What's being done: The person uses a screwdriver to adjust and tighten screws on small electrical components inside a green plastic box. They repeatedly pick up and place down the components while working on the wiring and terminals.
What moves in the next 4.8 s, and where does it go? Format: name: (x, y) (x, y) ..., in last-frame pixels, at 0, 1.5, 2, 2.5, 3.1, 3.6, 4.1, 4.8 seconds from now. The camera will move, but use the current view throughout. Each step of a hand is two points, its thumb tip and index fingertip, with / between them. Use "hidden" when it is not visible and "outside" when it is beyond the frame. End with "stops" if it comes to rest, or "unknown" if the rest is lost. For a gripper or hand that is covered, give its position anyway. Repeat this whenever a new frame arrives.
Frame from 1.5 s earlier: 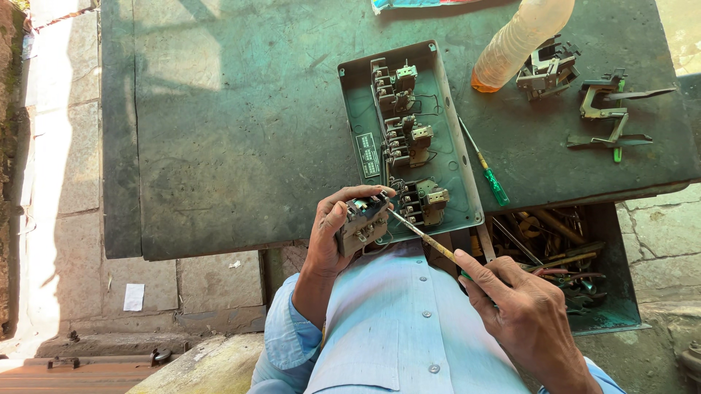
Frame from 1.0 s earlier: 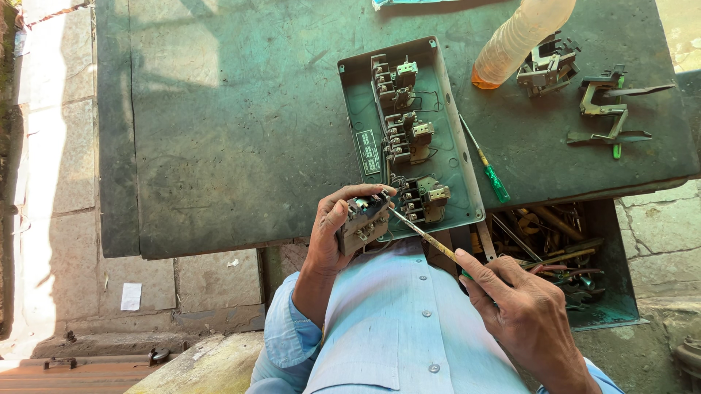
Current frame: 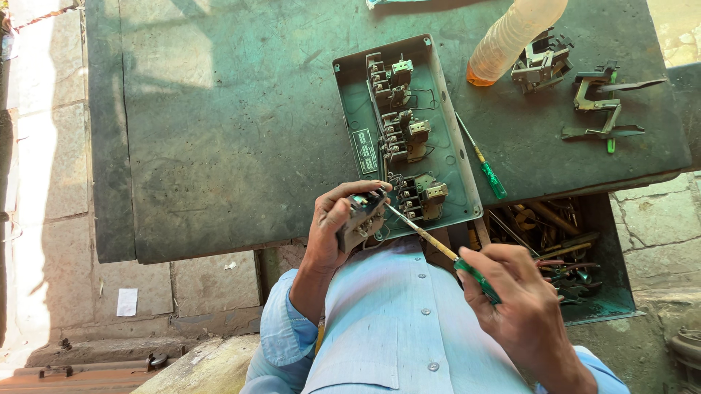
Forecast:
grey electrical contact block: (363, 220) (373, 236) (374, 235) (376, 233) (378, 233) stops
large green-handled screwdriver: (452, 257) (417, 245) (419, 246) (388, 253) (391, 255) (389, 260) (382, 261) (381, 255)
left hand: (343, 203)/(376, 187) (344, 199)/(384, 199) (346, 197)/(386, 198) (349, 195)/(392, 197) (348, 194)/(393, 196) (350, 193)/(395, 196) (355, 196)/(396, 199) (356, 197)/(397, 201)
right hand: (460, 279)/(466, 251) (417, 260)/(430, 231) (428, 254)/(439, 243) (402, 258)/(411, 247) (402, 261)/(419, 249) (395, 277)/(416, 259) (389, 287)/(396, 265) (391, 263)/(398, 242)

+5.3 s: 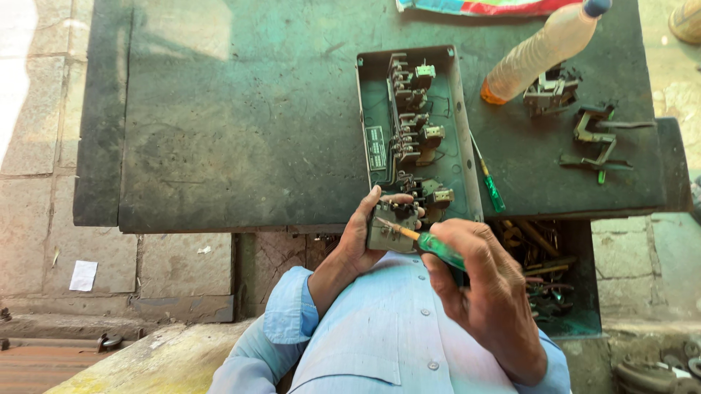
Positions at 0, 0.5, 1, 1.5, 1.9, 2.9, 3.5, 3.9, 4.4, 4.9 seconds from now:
large green-handled screwdriver: (418, 238) (424, 241) (424, 244) (454, 260) (451, 262) (435, 274) (429, 265) (437, 263) (432, 258) (437, 260)
right hand: (425, 255)/(443, 228) (435, 250)/(449, 236) (430, 254)/(451, 237) (484, 266)/(498, 254) (478, 267)/(489, 255) (443, 322)/(445, 298) (434, 288)/(440, 270) (510, 318)/(473, 303) (453, 261)/(458, 255) (445, 266)/(462, 250)

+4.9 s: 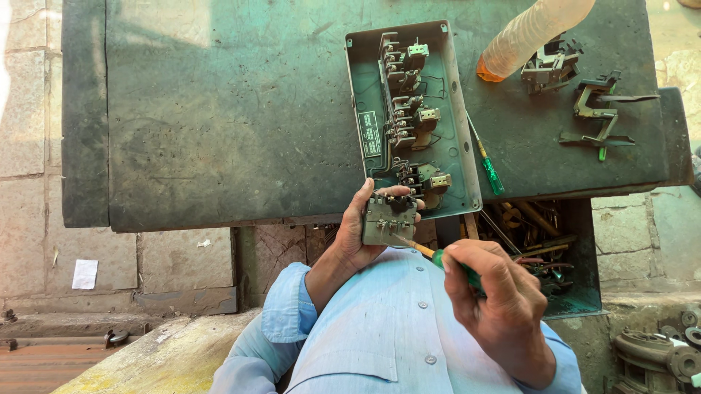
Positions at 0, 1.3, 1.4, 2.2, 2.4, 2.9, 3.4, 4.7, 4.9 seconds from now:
grey electrical contact block: (389, 221) (388, 220) (387, 219) (388, 225) (388, 228) (369, 218) (364, 219) (349, 215) (339, 215)
large green-handled screwdriver: (433, 255) (434, 254) (431, 251) (474, 195) (420, 185) (374, 153) (314, 175) stops
left hand: (366, 178)/(407, 188) (365, 177)/(406, 188) (365, 177)/(406, 187) (368, 181)/(409, 191) (366, 183)/(412, 189) (338, 180)/(385, 177) (337, 181)/(380, 183) (323, 177)/(365, 179) (313, 178)/(354, 180)
right hand: (441, 260)/(458, 244) (444, 261)/(460, 245) (439, 266)/(457, 247) (506, 209)/(520, 203) (447, 196)/(455, 191) (393, 170)/(387, 157) (386, 166)/(382, 154) (371, 206)/(377, 206) (364, 208)/(369, 208)

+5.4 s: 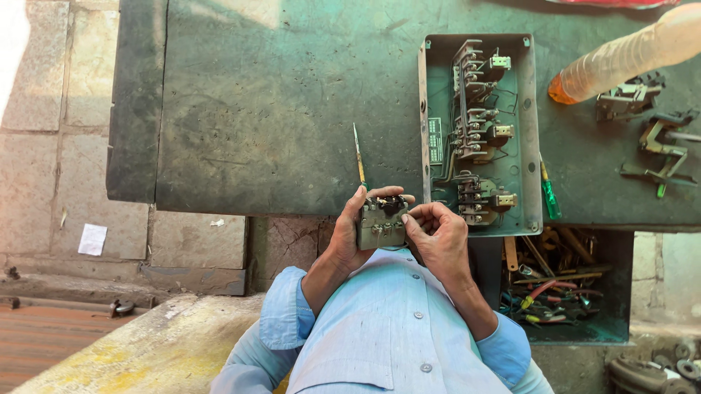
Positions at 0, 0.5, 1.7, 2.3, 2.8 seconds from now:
grey electrical contact block: (382, 223) (400, 220) (345, 191) (357, 186) (364, 181)
small metal screw: (404, 216) (419, 209) (387, 162) (377, 143) (377, 143)
left hand: (359, 187)/(399, 189) (372, 189)/(409, 186) (325, 154)/(365, 159) (333, 146)/(374, 153) (352, 144)/(388, 154)
right hand: (406, 218)/(410, 217) (419, 212)/(422, 211) (391, 163)/(394, 160) (380, 167)/(384, 161) (356, 178)/(364, 172)

